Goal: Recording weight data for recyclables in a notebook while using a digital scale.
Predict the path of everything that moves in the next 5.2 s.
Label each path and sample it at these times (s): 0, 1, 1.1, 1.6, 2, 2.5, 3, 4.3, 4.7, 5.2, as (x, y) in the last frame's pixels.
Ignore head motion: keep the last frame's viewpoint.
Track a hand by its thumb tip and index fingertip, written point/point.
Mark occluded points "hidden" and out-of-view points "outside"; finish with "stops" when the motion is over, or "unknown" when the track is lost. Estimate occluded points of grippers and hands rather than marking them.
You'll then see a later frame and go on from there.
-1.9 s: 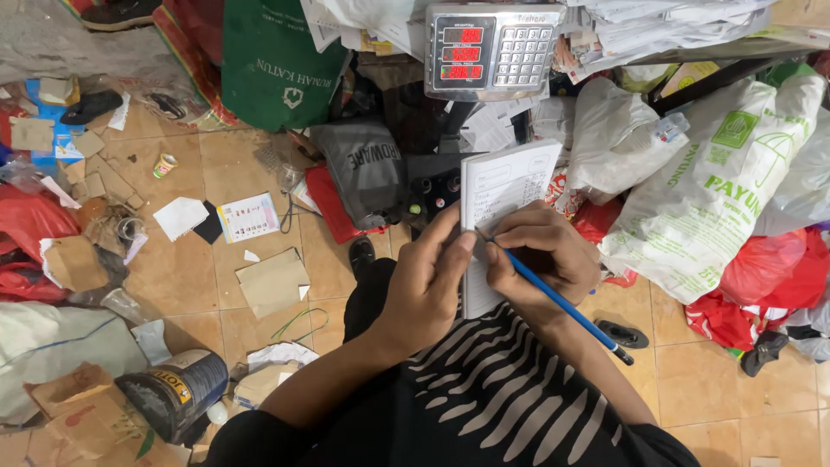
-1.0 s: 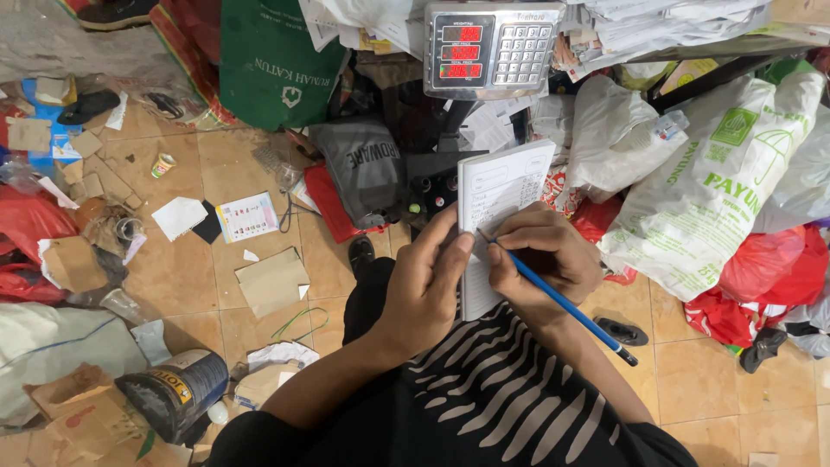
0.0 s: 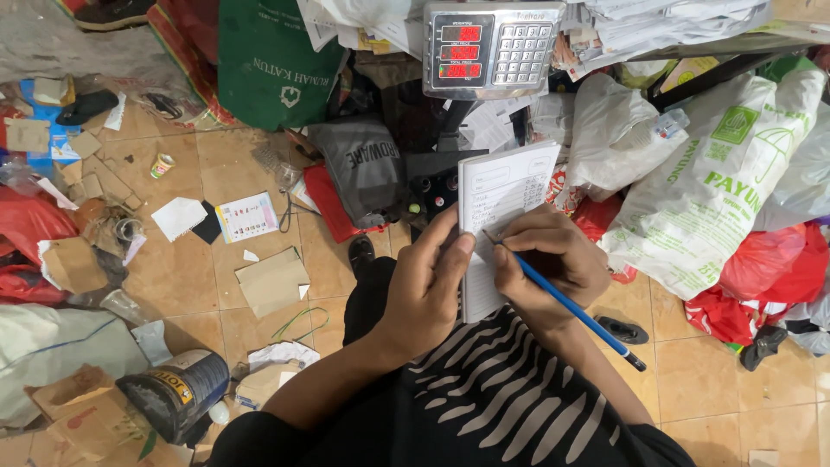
small white notebook: (498, 219) (497, 220) (497, 221) (494, 222) (494, 224) (491, 236) (479, 231) stops
blue pencil: (564, 300) (569, 300) (563, 300) (565, 302) (566, 305) (599, 282) (549, 308) stops
left hand: (468, 242)/(477, 203) (468, 244)/(476, 203) (467, 246)/(475, 206) (468, 245)/(476, 208) (466, 246)/(477, 211) (463, 228)/(470, 201) (466, 239)/(459, 206) stops
right hand: (498, 245)/(518, 240) (499, 245)/(518, 240) (495, 245)/(515, 240) (496, 246)/(516, 242) (500, 244)/(518, 242) (541, 232)/(550, 229) (485, 246)/(503, 242) (479, 250)/(500, 244) (483, 249)/(505, 243) (485, 246)/(505, 242)

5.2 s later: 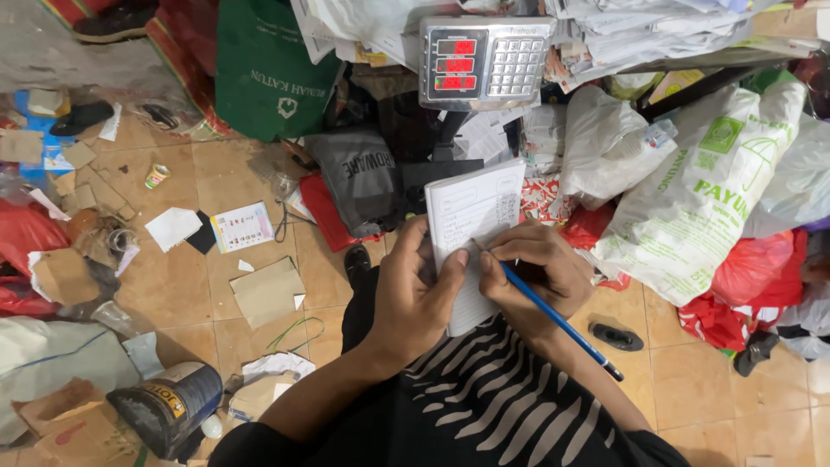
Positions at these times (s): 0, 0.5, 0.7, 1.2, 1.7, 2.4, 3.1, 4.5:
small white notebook: (473, 236) (480, 243) (484, 247) (524, 270) (534, 287) (452, 284) (427, 292) (413, 297)
blue pencil: (547, 309) (601, 290) (612, 260) (635, 301) (649, 337) (551, 347) (528, 355) (522, 358)
left hand: (463, 253)/(456, 219) (465, 245)/(460, 220) (480, 241)/(469, 212) (531, 255)/(501, 218) (542, 276)/(512, 236) (456, 281)/(432, 232) (433, 290)/(410, 242) (420, 293)/(399, 247)
right hand: (483, 253)/(502, 249) (554, 243)/(556, 245) (575, 221)/(571, 232) (562, 265)/(578, 256) (566, 286)/(590, 278) (481, 286)/(503, 281) (456, 295)/(478, 290) (457, 296)/(474, 292)

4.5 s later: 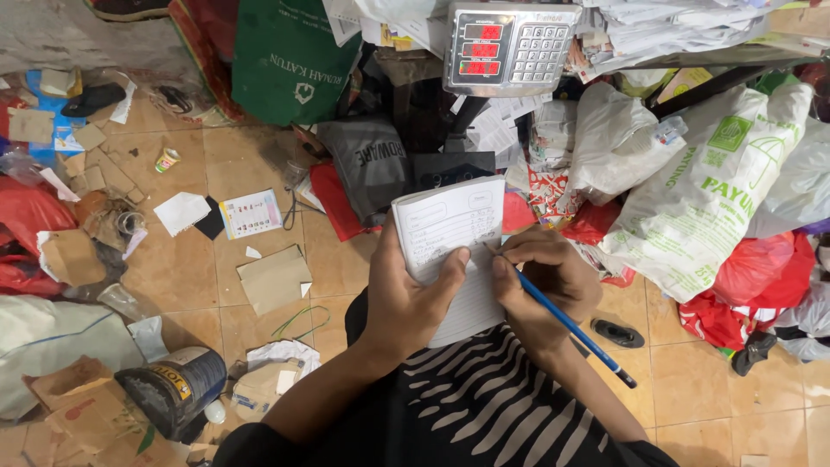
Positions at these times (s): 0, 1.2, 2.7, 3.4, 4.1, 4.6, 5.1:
small white notebook: (455, 259) (457, 257) (458, 252) (459, 251) (462, 251) (456, 246) (379, 223)
blue pencil: (562, 318) (562, 315) (566, 306) (571, 310) (570, 307) (602, 291) (615, 230)
left hand: (463, 255)/(442, 213) (463, 252)/(445, 210) (465, 249)/(447, 214) (466, 245)/(446, 209) (469, 248)/(450, 207) (463, 236)/(442, 205) (369, 204)/(365, 186)
right hand: (497, 260)/(515, 256) (496, 257)/(515, 253) (505, 250)/(522, 248) (509, 248)/(526, 248) (505, 251)/(524, 247) (548, 243)/(552, 245) (571, 206)/(564, 194)

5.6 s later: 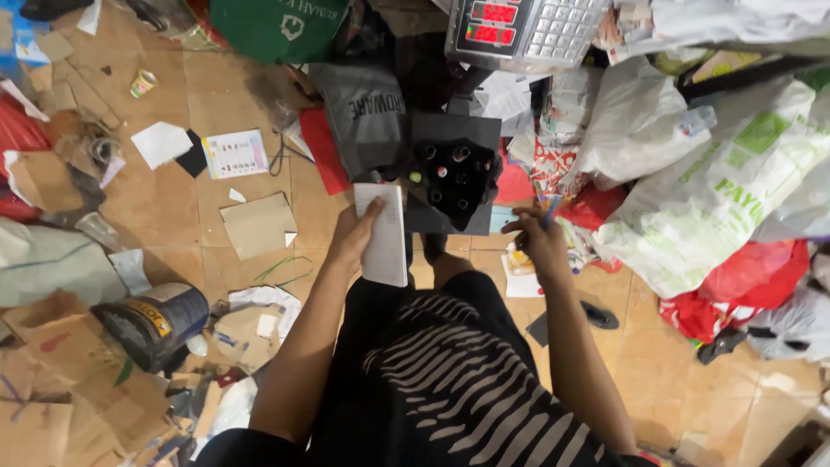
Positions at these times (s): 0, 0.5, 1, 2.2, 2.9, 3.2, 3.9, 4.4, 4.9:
small white notebook: (381, 235) (433, 203) (445, 207) (244, 270) outside outside outside outside outside
blue pencil: (550, 215) (496, 195) (509, 188) (342, 202) (52, 88) outside outside outside outside
black plastic bag of bottles: (456, 180) (478, 171) (479, 166) (225, 243) outside outside outside outside outside
left hand: (382, 198)/(389, 211) (439, 171)/(430, 172) (451, 176)/(445, 186) (219, 240)/(241, 241) outside outside outside outside outside
right hand: (525, 216)/(515, 212) (486, 207)/(486, 204) (498, 198)/(489, 200) (335, 212)/(328, 225) (57, 104)/(65, 121) outside outside outside outside

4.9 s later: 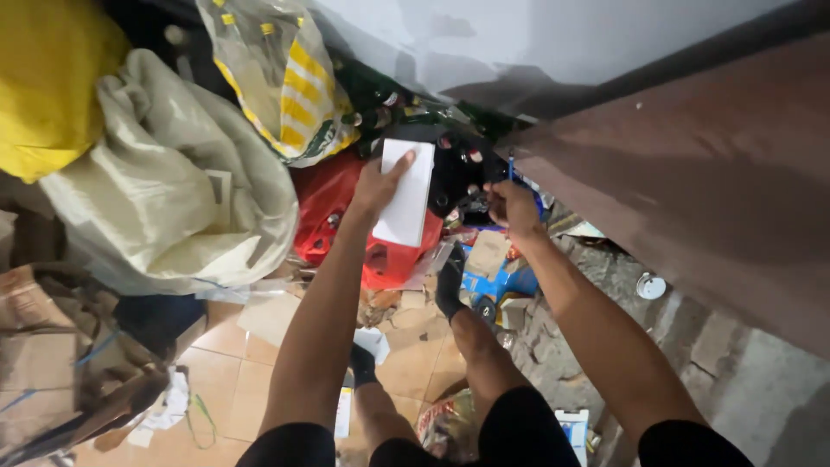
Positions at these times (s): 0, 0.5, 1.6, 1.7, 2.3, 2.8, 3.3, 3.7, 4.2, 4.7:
small white notebook: (403, 193) (420, 135) (398, 367) (377, 409) outside outside outside outside outside outside
blue pencil: (510, 175) (500, 132) (515, 282) (490, 316) outside outside outside outside outside outside
black plastic bag of bottles: (451, 166) (464, 141) (468, 139) (468, 139) (468, 139) hidden hidden hidden hidden hidden
left hand: (411, 156)/(405, 163) (425, 100)/(423, 114) (382, 338)/(395, 339) (355, 383)/(371, 376) outside outside outside outside outside outside
right hand: (497, 185)/(486, 192) (491, 137)/(490, 145) (508, 294)/(511, 300) (486, 330)/(490, 333) outside outside outside outside outside outside

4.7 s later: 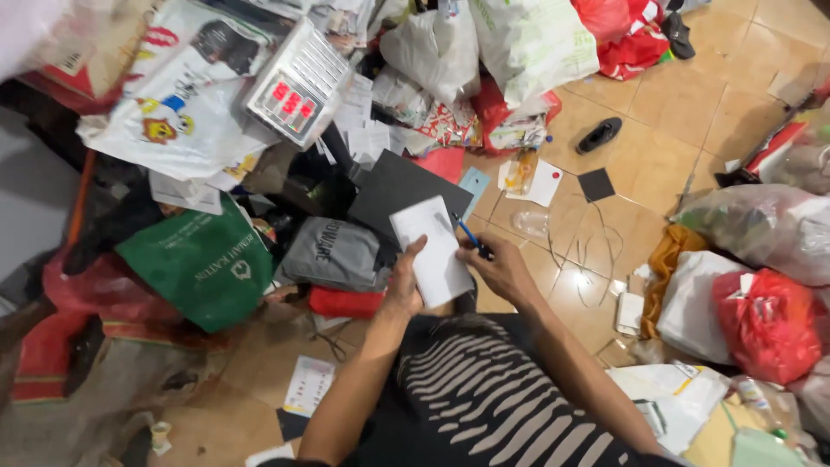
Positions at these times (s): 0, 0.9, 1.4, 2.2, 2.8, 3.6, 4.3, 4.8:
small white notebook: (432, 250) (449, 195) (353, 230) (347, 214) (353, 226) (356, 253) (409, 308) (414, 305)
blue pencil: (468, 235) (500, 170) (437, 173) (397, 135) (332, 72) (377, 128) (441, 217) (446, 218)
left hand: (420, 238)/(442, 233) (448, 187)/(470, 179) (350, 225)/(369, 207) (341, 208)/(348, 191) (348, 219)/(339, 211) (349, 247)/(351, 234) (404, 303)/(415, 292) (406, 300)/(416, 290)
right hand: (462, 252)/(464, 244) (477, 196)/(493, 194) (418, 180)/(416, 207) (407, 150)/(397, 147) (359, 83)/(329, 68) (385, 135)/(365, 122) (445, 218)/(441, 219) (448, 219)/(446, 219)

